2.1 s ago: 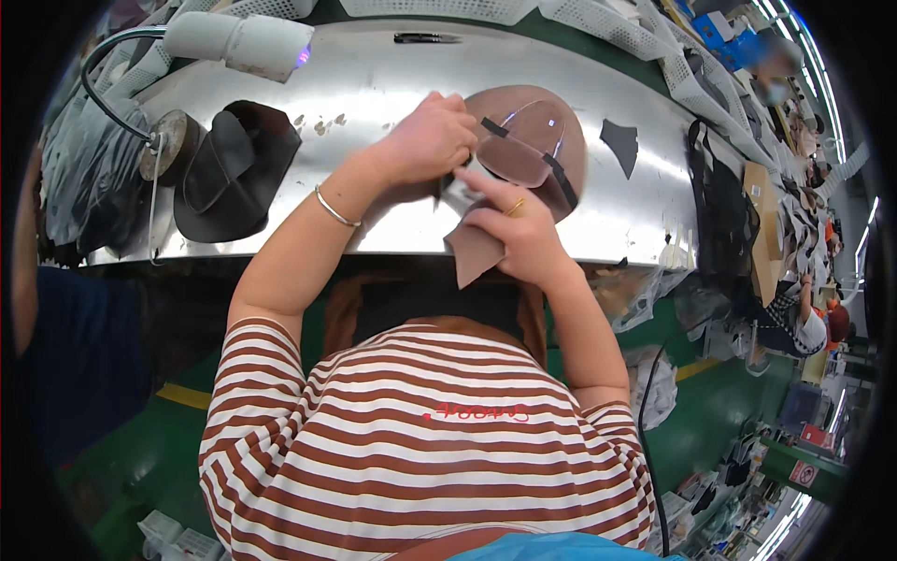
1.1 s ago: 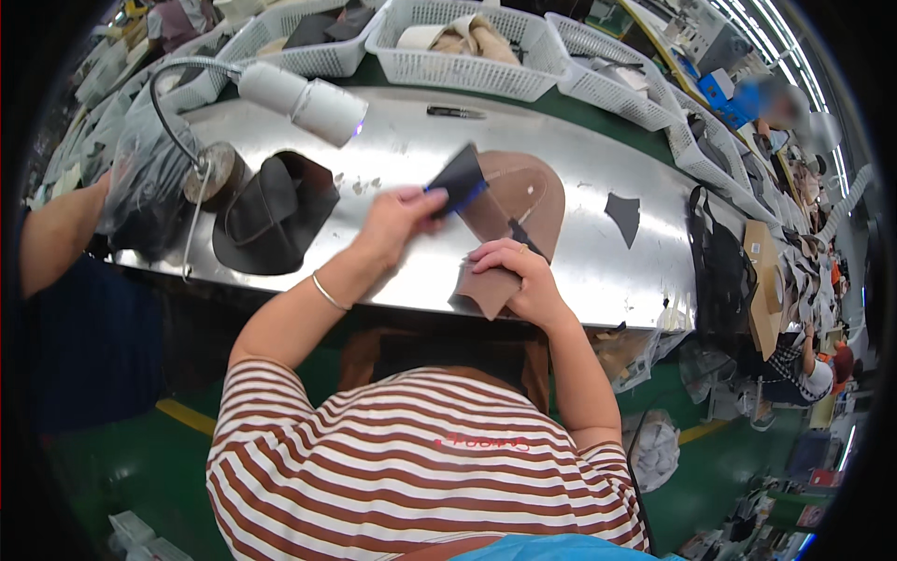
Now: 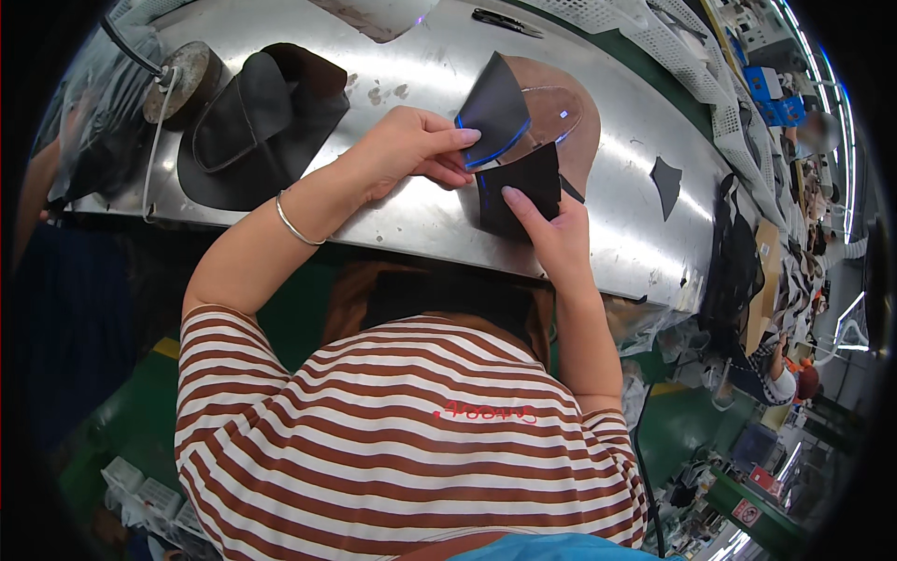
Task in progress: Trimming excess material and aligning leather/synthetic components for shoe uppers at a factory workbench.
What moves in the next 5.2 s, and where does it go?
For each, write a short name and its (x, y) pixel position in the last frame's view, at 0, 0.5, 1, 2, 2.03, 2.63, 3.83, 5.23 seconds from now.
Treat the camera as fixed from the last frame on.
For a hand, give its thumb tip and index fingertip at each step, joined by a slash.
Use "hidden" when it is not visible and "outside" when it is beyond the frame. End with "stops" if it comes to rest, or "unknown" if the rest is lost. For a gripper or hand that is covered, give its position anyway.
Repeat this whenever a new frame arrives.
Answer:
left hand: (477, 132)/(469, 159) (477, 133)/(469, 157) (477, 131)/(469, 156) (474, 131)/(468, 154) (474, 131)/(468, 154) (473, 159)/(470, 158) (479, 169)/(481, 163) (511, 172)/(508, 162)
right hand: (508, 194)/(509, 180) (502, 188)/(503, 177) (498, 184)/(499, 178) (497, 182)/(499, 173) (497, 182)/(499, 173) (498, 182)/(500, 174) (508, 173)/(519, 168) (535, 184)/(544, 182)

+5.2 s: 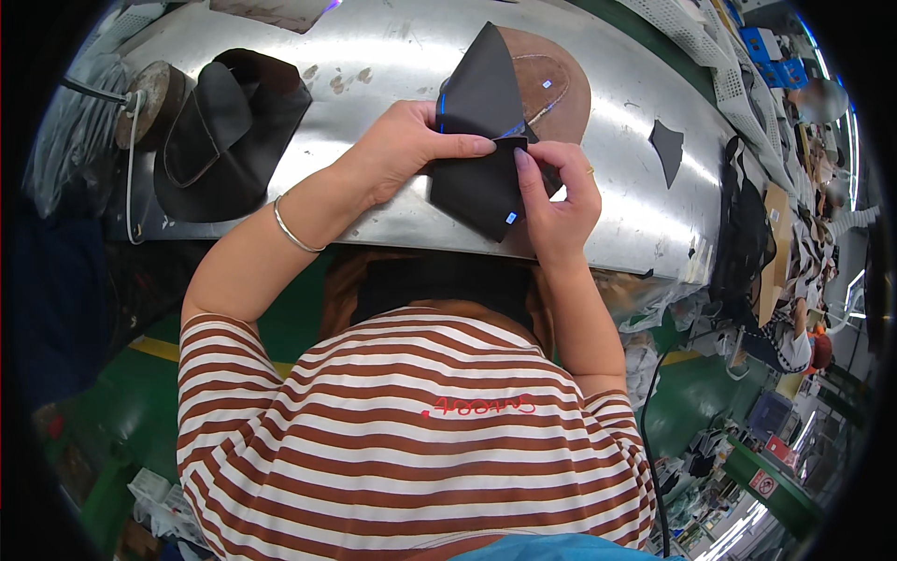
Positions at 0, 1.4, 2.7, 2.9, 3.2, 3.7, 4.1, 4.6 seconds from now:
black leather shoe upper with brown lining: (505, 123) (507, 131) (524, 156) (541, 170) (553, 191) (593, 181) (555, 248) (680, 45)
left hand: (489, 147)/(487, 137) (495, 151)/(493, 137) (496, 193)/(488, 188) (501, 203)/(493, 197) (510, 234)/(483, 232) (521, 250)/(582, 212) (556, 214)/(558, 209) unknown
right hand: (518, 158)/(528, 155) (519, 154)/(519, 158) (519, 188)/(505, 185) (534, 208)/(510, 194) (549, 235)/(518, 224) (606, 234)/(564, 217) (638, 217)/(588, 168) (555, 208)/(593, 168)

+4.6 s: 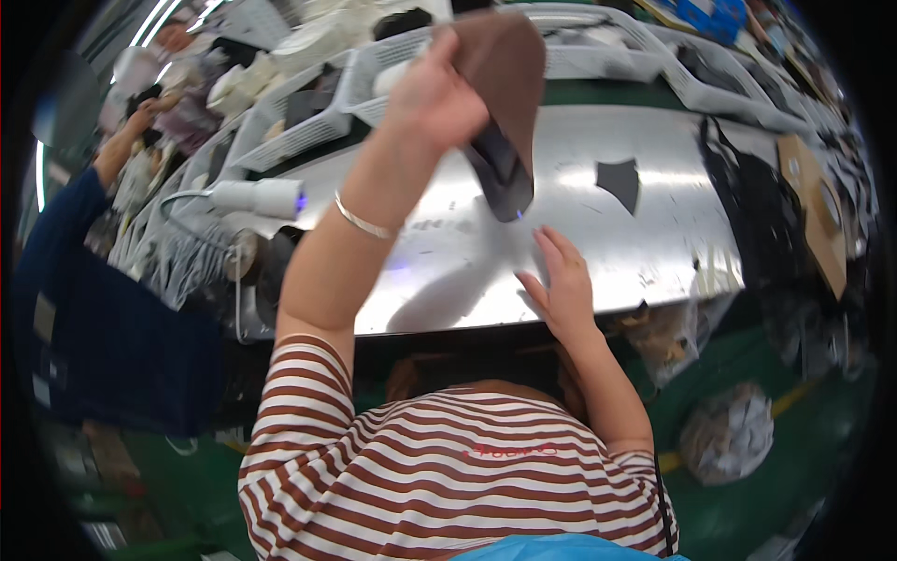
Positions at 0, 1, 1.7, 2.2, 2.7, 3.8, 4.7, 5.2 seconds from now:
black leather shoe upper with brown lining: (502, 105) (559, 125) stops
black leather shoe upper with brown lining: (278, 269) (278, 269) (278, 269) (278, 269) (278, 269) (450, 216) (384, 259) (364, 266)
small black leather heel piece: (618, 182) (628, 182) (609, 182) (478, 349) (504, 257) (554, 310) (529, 304) (522, 301)
left hand: (438, 31)/(484, 26) (620, 199)/(613, 181) (588, 185)/(602, 168) (450, 325)/(470, 308) (342, 335)/(346, 312) (427, 199)/(439, 164) (338, 238)/(332, 218) (456, 280)/(426, 270)
right hand: (514, 282)/(529, 238) (525, 285)/(532, 256) (524, 276)/(527, 255) (485, 309)/(471, 292) (510, 247)/(507, 238) (573, 286)/(569, 285) (544, 292)/(533, 283) (531, 285)/(527, 278)

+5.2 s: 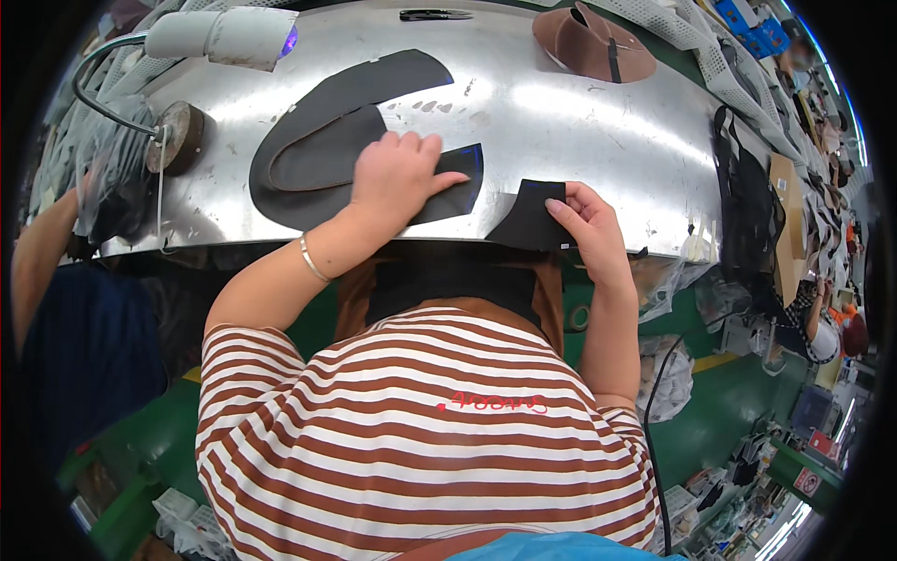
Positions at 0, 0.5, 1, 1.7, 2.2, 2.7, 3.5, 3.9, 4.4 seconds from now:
black leather shoe upper with brown lining: (341, 144) (306, 146) (324, 153) (326, 165) stops
small black leather heel piece: (534, 217) (505, 217) (504, 208) (475, 192) (468, 187) (465, 187) (459, 188) (458, 161) (464, 157)
left hand: (456, 177)/(421, 159) (398, 167)/(382, 158) (419, 168)/(426, 156) (432, 159)/(440, 160) (433, 159)/(440, 159) (433, 159)/(441, 159) (440, 150)/(440, 159) (440, 139)/(439, 151) (441, 136)/(442, 146)
right hand: (552, 203)/(545, 194) (525, 205)/(522, 194) (523, 197)/(515, 181) (470, 160)/(475, 162) (462, 155)/(470, 155) (461, 155)/(470, 153) (455, 159)/(468, 148) (470, 195)/(449, 155) (475, 187)/(457, 155)

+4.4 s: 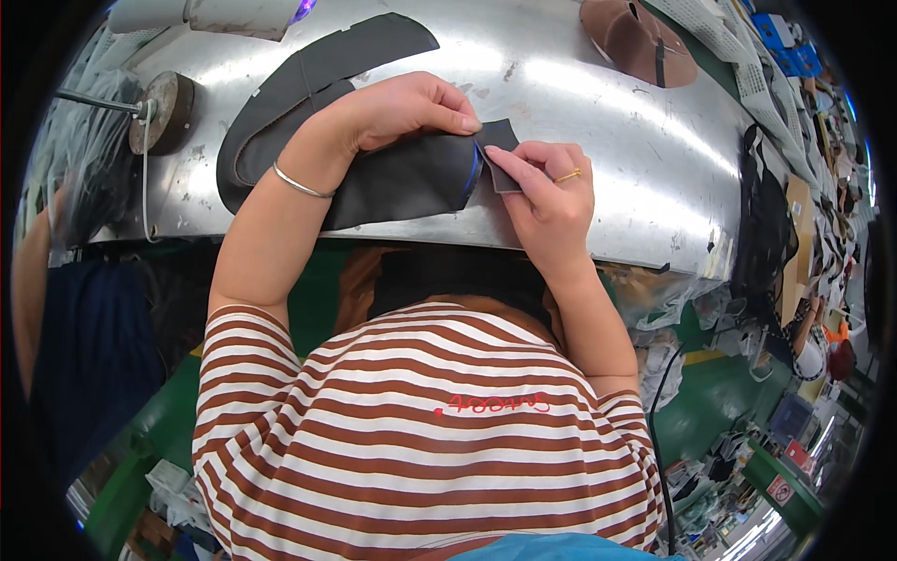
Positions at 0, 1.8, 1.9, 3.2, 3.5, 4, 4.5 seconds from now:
black leather shoe upper with brown lining: (336, 143) (340, 149) (340, 149) (348, 134) (344, 130) (402, 151) (454, 198)
small black leather heel piece: (500, 153) (506, 149) (506, 150) (496, 137) (487, 123) (591, 157) (620, 173)
left hand: (477, 126)/(475, 136) (478, 148)/(471, 149) (478, 148)/(473, 149) (468, 131)/(465, 131) (459, 117)/(456, 118) (543, 174)/(541, 153) (484, 93)/(462, 71)
right hand: (508, 187)/(496, 153) (490, 202)/(483, 187) (490, 203)/(482, 186) (472, 210)/(457, 183) (468, 195)/(464, 179) (527, 177)/(519, 168) (575, 188)/(565, 173)

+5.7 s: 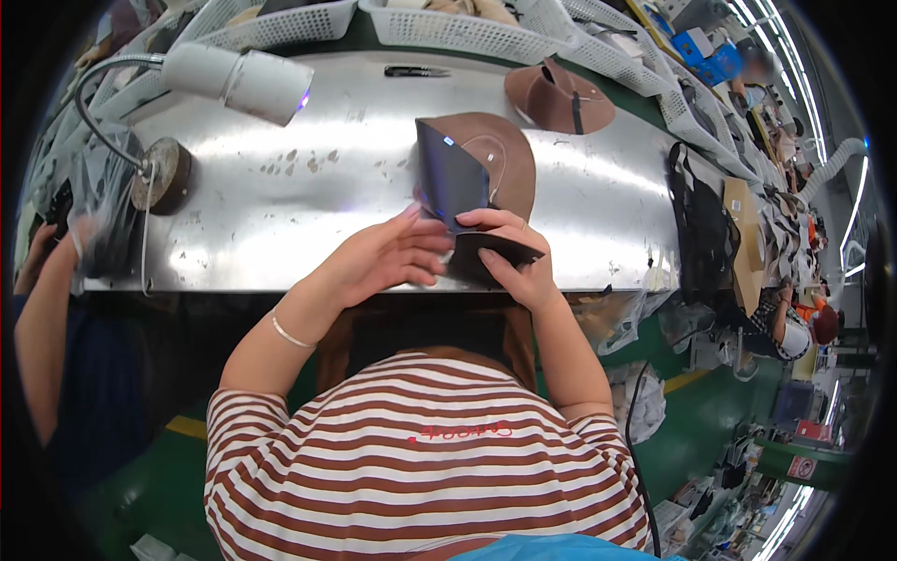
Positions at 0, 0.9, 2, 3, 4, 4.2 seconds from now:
small black leather heel piece: (498, 250) (492, 250) (479, 249) (480, 248) (466, 255) (464, 258)
left hand: (413, 202)/(442, 238) (438, 208)/(437, 227) (434, 211)/(433, 229) (437, 236)/(438, 235) (454, 229)/(456, 218) (462, 228)/(460, 216)
right hand: (484, 253)/(475, 242) (479, 245)/(480, 236) (467, 246)/(472, 236) (479, 232)/(485, 222) (485, 227)/(492, 223) (484, 231)/(492, 224)

